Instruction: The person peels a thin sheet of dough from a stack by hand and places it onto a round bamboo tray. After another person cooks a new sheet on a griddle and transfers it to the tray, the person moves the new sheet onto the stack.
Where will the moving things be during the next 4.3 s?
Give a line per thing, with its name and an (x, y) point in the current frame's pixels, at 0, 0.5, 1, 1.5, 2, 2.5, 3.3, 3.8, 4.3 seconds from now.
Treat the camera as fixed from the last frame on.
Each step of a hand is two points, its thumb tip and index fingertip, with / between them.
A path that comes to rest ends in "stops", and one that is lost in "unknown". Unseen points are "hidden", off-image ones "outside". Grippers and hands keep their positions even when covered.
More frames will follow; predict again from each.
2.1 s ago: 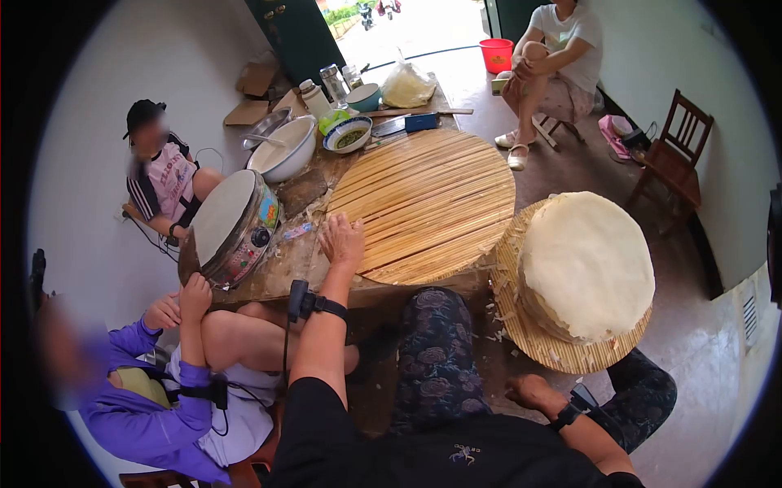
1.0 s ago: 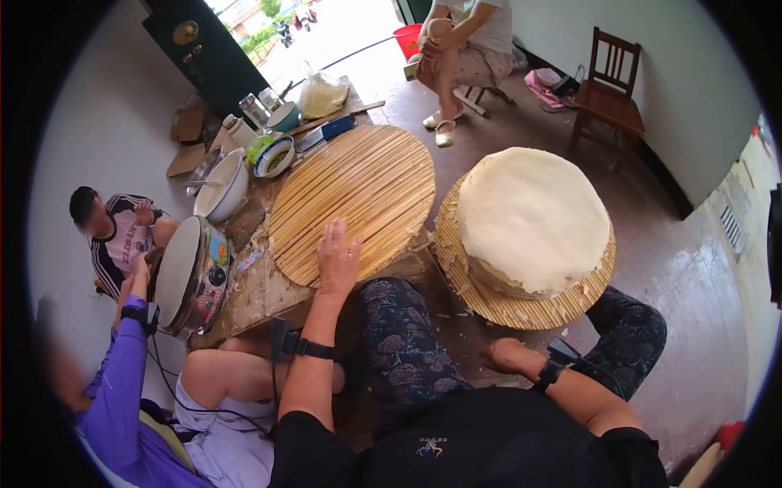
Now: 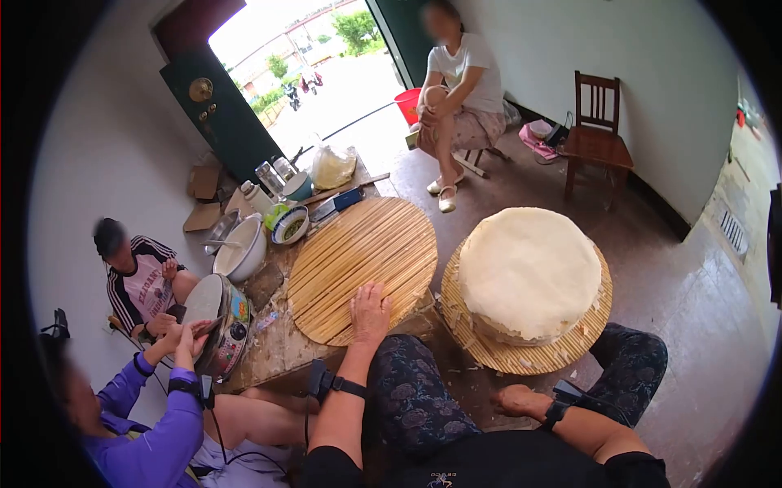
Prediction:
left hand: (388, 297)/(380, 279) (411, 308)/(411, 304) (370, 298)/(359, 285) stops
right hand: (495, 409)/(496, 403) (502, 402)/(505, 398) (486, 403)/(483, 397) (525, 385)/(523, 380) (525, 403)/(520, 399) (522, 394)/(523, 390) (507, 411)/(504, 403) stops

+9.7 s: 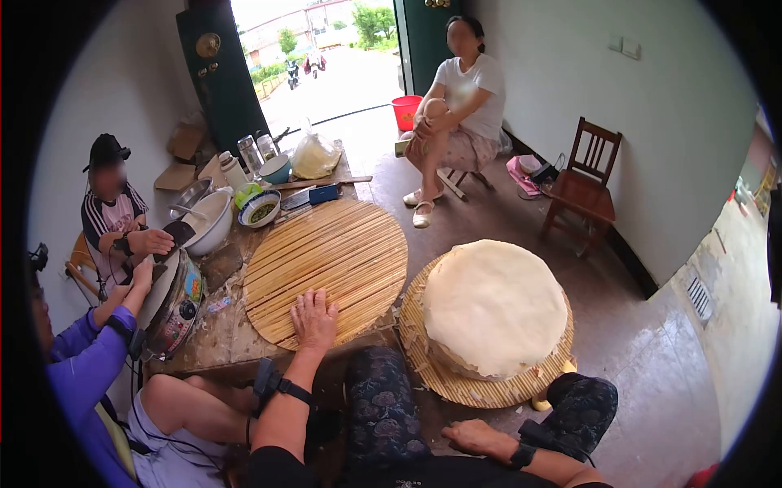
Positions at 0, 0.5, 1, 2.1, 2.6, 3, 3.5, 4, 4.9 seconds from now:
left hand: (334, 306)/(320, 291) (333, 306)/(320, 291) (333, 306)/(320, 290) (334, 306)/(320, 291) (333, 306)/(320, 291) (259, 255)/(225, 230) unknown

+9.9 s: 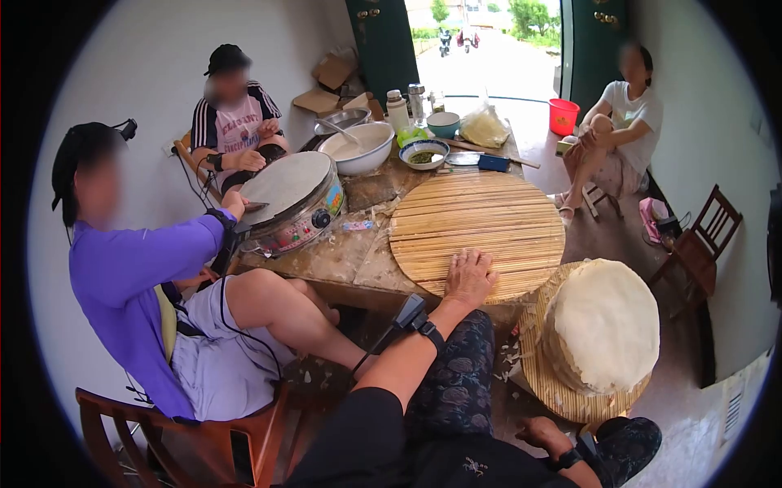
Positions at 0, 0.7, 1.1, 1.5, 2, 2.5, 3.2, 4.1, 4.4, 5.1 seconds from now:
left hand: (494, 273)/(487, 255) (493, 272)/(485, 255) (493, 271)/(484, 254) (493, 274)/(490, 257) (494, 274)/(491, 256) (494, 274)/(491, 257) (494, 274)/(491, 257) (494, 273)/(491, 257) (493, 273)/(491, 257) (553, 366)/(559, 361)

